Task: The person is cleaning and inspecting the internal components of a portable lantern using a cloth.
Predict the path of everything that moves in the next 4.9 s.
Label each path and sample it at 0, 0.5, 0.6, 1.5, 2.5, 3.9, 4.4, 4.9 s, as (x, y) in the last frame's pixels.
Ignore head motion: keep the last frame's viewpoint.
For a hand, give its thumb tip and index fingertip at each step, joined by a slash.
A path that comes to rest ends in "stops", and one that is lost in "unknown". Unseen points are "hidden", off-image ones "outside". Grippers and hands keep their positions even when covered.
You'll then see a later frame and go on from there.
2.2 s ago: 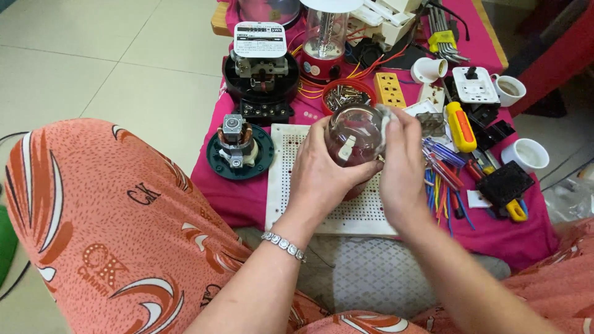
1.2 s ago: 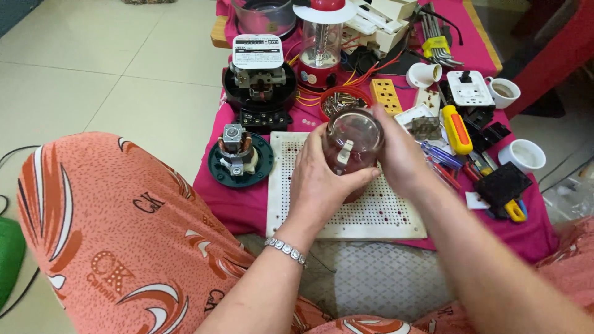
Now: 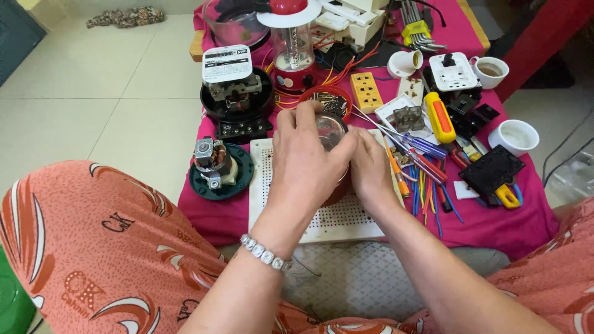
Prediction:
clear blender jar with red base: (334, 148) (336, 144) (337, 142) (335, 142) (339, 141) (322, 167) stops
small grey-white cloth: hidden hidden hidden hidden hidden (339, 140) (340, 139) (339, 117)
left hand: (354, 135)/(323, 109) (354, 137)/(317, 107) (356, 135)/(320, 107) (352, 137)/(320, 110) (356, 137)/(323, 108) (320, 142)/(292, 115) (314, 140)/(287, 116) (330, 153)/(297, 112)
right hand: (349, 132)/(335, 131) (353, 131)/(335, 137) (354, 130)/(337, 134) (355, 135)/(339, 139) (358, 134)/(342, 135) (323, 129)/(315, 122) (311, 145)/(311, 131) (340, 100)/(334, 91)

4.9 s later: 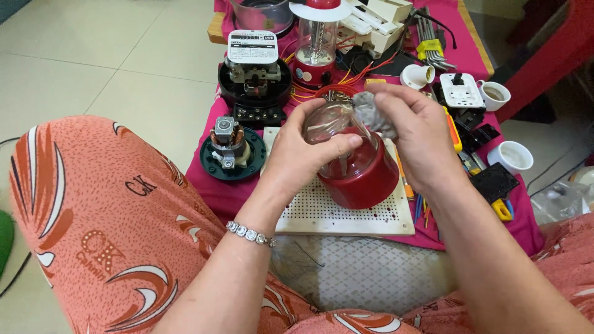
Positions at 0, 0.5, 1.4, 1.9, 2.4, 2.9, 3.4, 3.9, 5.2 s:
clear blender jar with red base: (351, 158) (348, 157) (338, 132) (344, 152) (339, 166) (345, 168) (344, 165) (342, 168) (348, 151)
small grey-white cloth: (371, 111) (353, 101) (330, 161) (351, 108) (342, 119) (346, 102) (340, 112) (350, 120) hidden
left hand: (363, 144)/(326, 101) (350, 145)/(322, 104) (332, 111)/(293, 108) (349, 131)/(301, 93) (323, 108)/(298, 112) (321, 106)/(312, 100) (311, 109)/(316, 97) (318, 114)/(316, 96) (309, 104)/(313, 129)
right hand: (377, 94)/(369, 85) (359, 99)/(349, 99) (331, 167)/(328, 145) (358, 110)/(354, 108) (347, 128)/(342, 114) (350, 110)/(335, 95) (347, 115)/(344, 106) (352, 121)/(348, 115) (383, 117)/(367, 130)

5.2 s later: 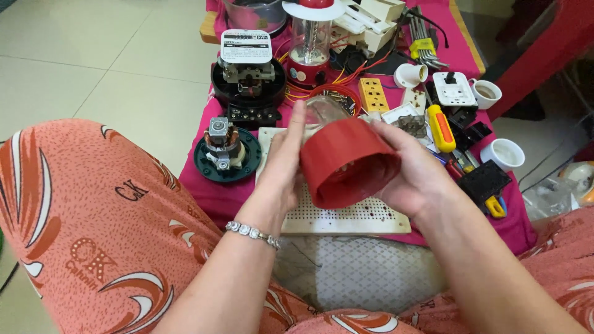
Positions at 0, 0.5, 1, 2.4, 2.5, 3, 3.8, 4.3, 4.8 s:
clear blender jar with red base: (342, 150) (326, 156) (327, 136) (338, 139) (338, 134) (317, 122) (341, 124) (328, 117) (302, 114)
small grey-white cloth: hidden (319, 135) (358, 100) (364, 105) (367, 105) (333, 93) (375, 76) (339, 114) (302, 154)
left hand: (302, 103)/(306, 129) (297, 103)/(339, 109) (267, 98)/(323, 100) (310, 106)/(313, 101) (307, 98)/(300, 107) (292, 104)/(309, 101) (296, 109)/(331, 111) (280, 100)/(322, 99) (289, 106)/(304, 104)
right hand: (376, 117)/(360, 129) (317, 145)/(306, 129) (367, 104)/(358, 127) (365, 107)/(355, 122) (366, 103)/(368, 120) (344, 104)/(336, 85) (376, 79)/(368, 71) (366, 99)/(345, 108) (310, 171)/(303, 155)

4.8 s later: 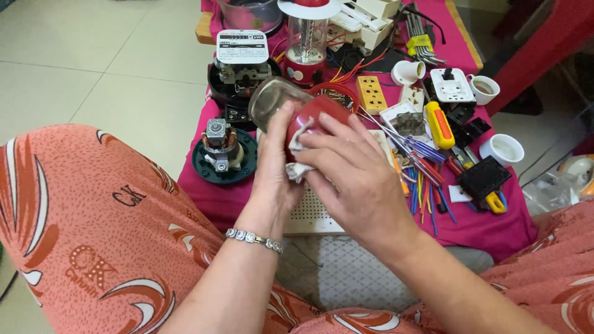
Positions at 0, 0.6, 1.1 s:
clear blender jar with red base: (299, 116) (297, 119) (320, 118)
small grey-white cloth: (299, 156) (315, 147) (364, 93)
left hand: (285, 109)/(301, 106) (287, 109)/(288, 111) (285, 93)/(301, 103)
right hand: (307, 173)/(300, 157) (320, 150)/(310, 124) (375, 94)/(355, 100)

